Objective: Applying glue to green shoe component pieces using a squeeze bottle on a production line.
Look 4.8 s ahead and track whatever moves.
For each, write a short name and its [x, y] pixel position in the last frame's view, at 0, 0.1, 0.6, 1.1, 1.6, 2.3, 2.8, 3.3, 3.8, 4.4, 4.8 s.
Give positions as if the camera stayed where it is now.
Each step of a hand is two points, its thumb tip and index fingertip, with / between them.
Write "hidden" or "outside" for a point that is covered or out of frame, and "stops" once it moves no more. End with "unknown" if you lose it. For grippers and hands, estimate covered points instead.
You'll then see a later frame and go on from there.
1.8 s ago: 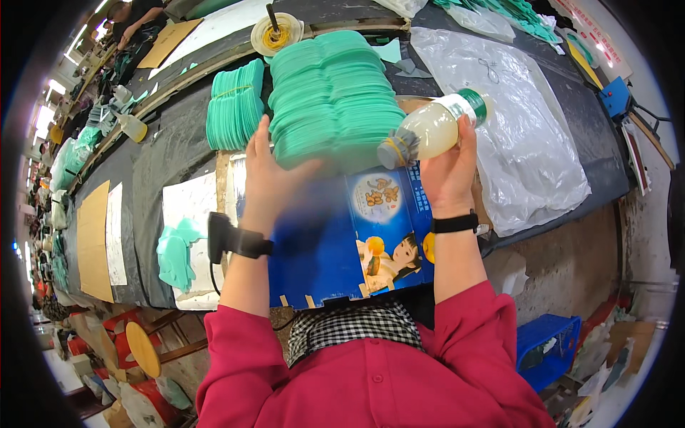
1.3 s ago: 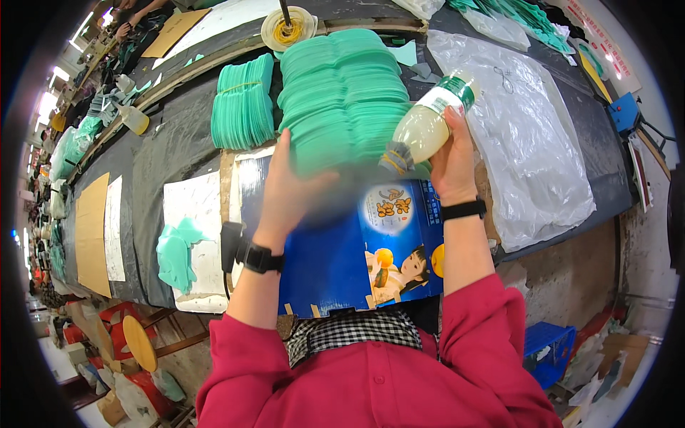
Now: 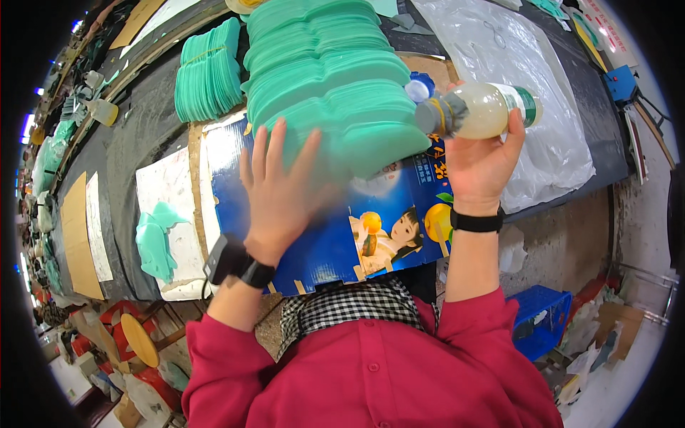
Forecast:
plastic glue bottle with green label: [479, 111] [481, 123] [528, 206] [500, 229] [509, 211] [504, 190] [527, 208] [474, 232] [437, 212] [489, 211] [312, 269]
green wing-shaped shoe piece: hidden hidden hidden hidden hidden [328, 176] [350, 219] [350, 253] [311, 259] [333, 254] [373, 261]
left hand: [334, 185]/[315, 131] [334, 169]/[320, 116] [317, 152]/[312, 105] [299, 148]/[290, 131] [304, 143]/[294, 131] [279, 171]/[273, 166] [280, 189]/[276, 188] [305, 254]/[307, 241] [296, 276]/[303, 264] [298, 280]/[304, 262] [267, 296]/[281, 286]
right hand: [518, 111]/[487, 86] [522, 123]/[485, 95] [505, 216]/[537, 160] [446, 244]/[513, 176] [453, 217]/[486, 177] [530, 189]/[507, 164] [559, 219]/[534, 176] [423, 246]/[471, 180] [383, 236]/[386, 212] [431, 221]/[453, 196] [289, 285]/[290, 245]

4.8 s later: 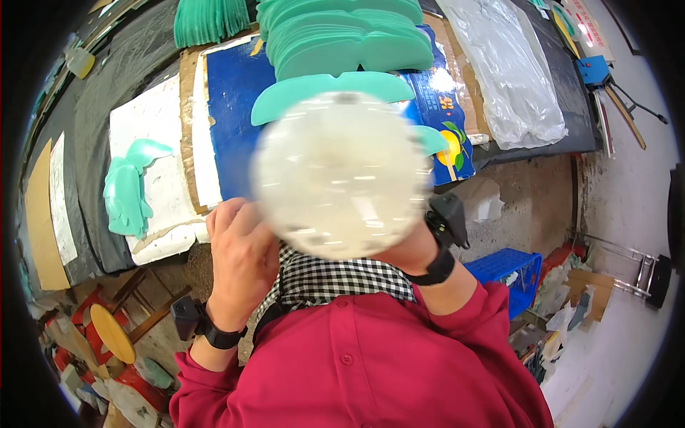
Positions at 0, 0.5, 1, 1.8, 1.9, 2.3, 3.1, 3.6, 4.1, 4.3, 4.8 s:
plastic glue bottle with green label: [340, 174] [234, 168] [526, 110] [276, 142] [345, 74] [268, 111] [526, 144] [456, 113] [478, 100] [440, 93] [396, 71]
green wing-shaped shoe piece: [430, 140] [426, 150] [415, 153] [415, 148] [415, 148] [431, 141] [424, 143] [346, 154] [342, 158] [330, 163] [295, 170]
left hand: [264, 236]/[283, 219] [287, 245]/[303, 230] [296, 213]/[315, 191] [227, 231]/[236, 219] [232, 226]/[238, 211] [293, 193]/[284, 173] [302, 168]/[303, 150] [277, 216]/[296, 184] [272, 221]/[287, 189] [274, 218]/[287, 187] [275, 214]/[285, 186]
right hand: [307, 201]/[319, 143] [270, 200]/[288, 129] [477, 124]/[494, 101] [276, 204]/[286, 135] [286, 163]/[304, 92] [301, 154]/[325, 92] [568, 162]/[544, 123] [396, 153]/[412, 101] [422, 131]/[431, 97] [376, 141]/[392, 94] [344, 136]/[360, 83]

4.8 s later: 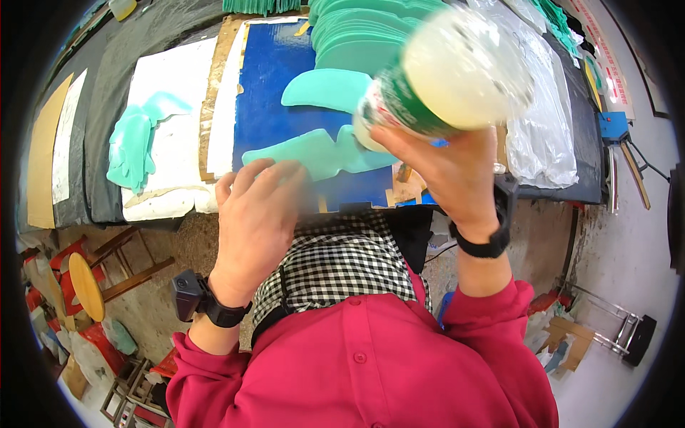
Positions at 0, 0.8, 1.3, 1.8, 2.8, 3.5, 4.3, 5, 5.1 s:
plastic glue bottle with green label: [444, 82] [235, 86] [281, 111] [505, 115] [192, 95] [465, 86] [514, 108] [486, 63] [434, 45]
green wing-shaped shoe piece: [323, 155] [311, 142] [321, 147] [331, 153] stops
green wing-shaped shoe piece: [332, 90] [332, 90] [332, 90] [332, 90] [332, 90] [332, 90] [368, 97] [377, 97] [345, 96]
left hand: [284, 200]/[301, 173] [272, 224]/[284, 201] [250, 215]/[261, 200] [249, 200]/[267, 183] [248, 225]/[259, 212] [200, 145]/[211, 128] [300, 101]/[293, 81] [289, 118]/[304, 111] [294, 117]/[306, 105]
right hand: [378, 134]/[406, 86] [241, 157]/[240, 93] [278, 180]/[269, 113] [458, 138]/[471, 105] [218, 155]/[216, 86] [407, 135]/[421, 87] [475, 111]/[494, 88] [431, 78]/[458, 49] [382, 88]/[414, 47]

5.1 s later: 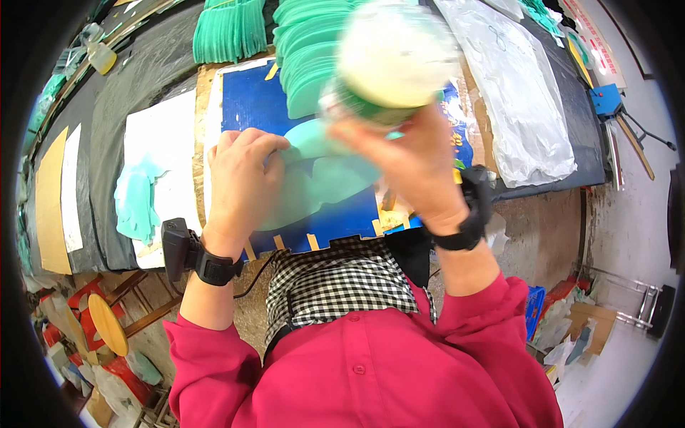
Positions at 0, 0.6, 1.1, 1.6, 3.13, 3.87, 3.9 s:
plastic glue bottle with green label: [387, 70] [544, 144] [446, 103] [496, 124] [341, 80] [438, 145] [459, 139]
green wing-shaped shoe piece: [312, 137] [387, 131] [339, 178] [344, 176] [307, 182] [327, 178] [334, 178]
left hand: [275, 159]/[284, 146] [307, 144]/[296, 125] [291, 214]/[291, 199] [294, 230]/[297, 207] [332, 231]/[318, 195] [279, 197]/[269, 158] [279, 196]/[270, 159]
right hand: [342, 126]/[369, 75] [532, 136]/[548, 123] [384, 147]/[408, 104] [453, 140]/[466, 116] [317, 145]/[330, 82] [379, 194]/[395, 147] [398, 184]/[413, 145]

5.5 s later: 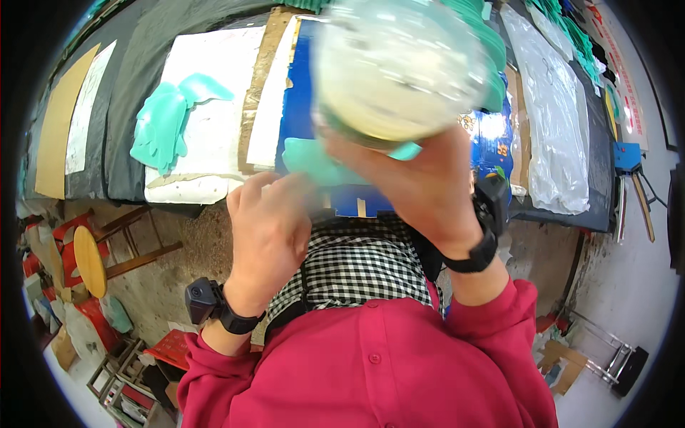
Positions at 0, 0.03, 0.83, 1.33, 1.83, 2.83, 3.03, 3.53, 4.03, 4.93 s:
plastic glue bottle with green label: [396, 73] [359, 66] [530, 158] [358, 68] [449, 161] [371, 24] [504, 109] [553, 201] [557, 174] [569, 193]
green wing-shaped shoe piece: [326, 160] [316, 163] [367, 160] [320, 166] [343, 165] stops
green wing-shaped shoe piece: hidden hidden hidden hidden hidden hidden hidden [441, 77] [439, 82] [472, 69]
left hand: [292, 214]/[309, 187] [293, 216]/[309, 189] [291, 206]/[311, 182] [285, 219]/[299, 198] [254, 195]/[265, 182] [167, 48]/[169, 29] [234, 30]/[234, 7] [402, 82]/[433, 19] [399, 80]/[425, 50] [418, 45]/[418, 36]
right hand: [339, 146]/[361, 92] [317, 142]/[340, 81] [495, 172]/[511, 144] [312, 142]/[333, 76] [386, 195]/[399, 137] [328, 92]/[360, 27] [441, 153]/[473, 92] [546, 206]/[559, 191] [545, 177]/[559, 161] [576, 203]/[583, 185]

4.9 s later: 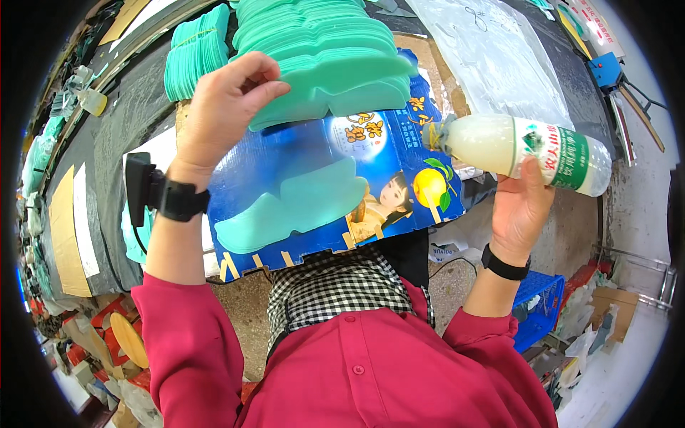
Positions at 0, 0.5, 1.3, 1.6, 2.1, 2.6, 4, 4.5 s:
plastic glue bottle with green label: [521, 151] [451, 95] [270, 86] [406, 87] [391, 58] [312, 64] [469, 144] [303, 136]
green wing-shaped shoe piece: [337, 77] [340, 142] [380, 131] [302, 154] [327, 149] [294, 162] [290, 205] [264, 222]
left hand: [276, 87]/[273, 79] [312, 135]/[308, 124] [247, 205]/[258, 192] [208, 208]/[224, 197] [261, 174]/[267, 161] [223, 196]/[237, 183] [226, 247]/[231, 239] [232, 261]/[243, 242]
right hand: [531, 161]/[540, 133] [400, 119]/[428, 72] [251, 154]/[259, 102] [358, 132]/[368, 85] [364, 97]/[376, 65] [278, 123]/[294, 74] [447, 168]/[463, 114] [271, 208]/[272, 164]

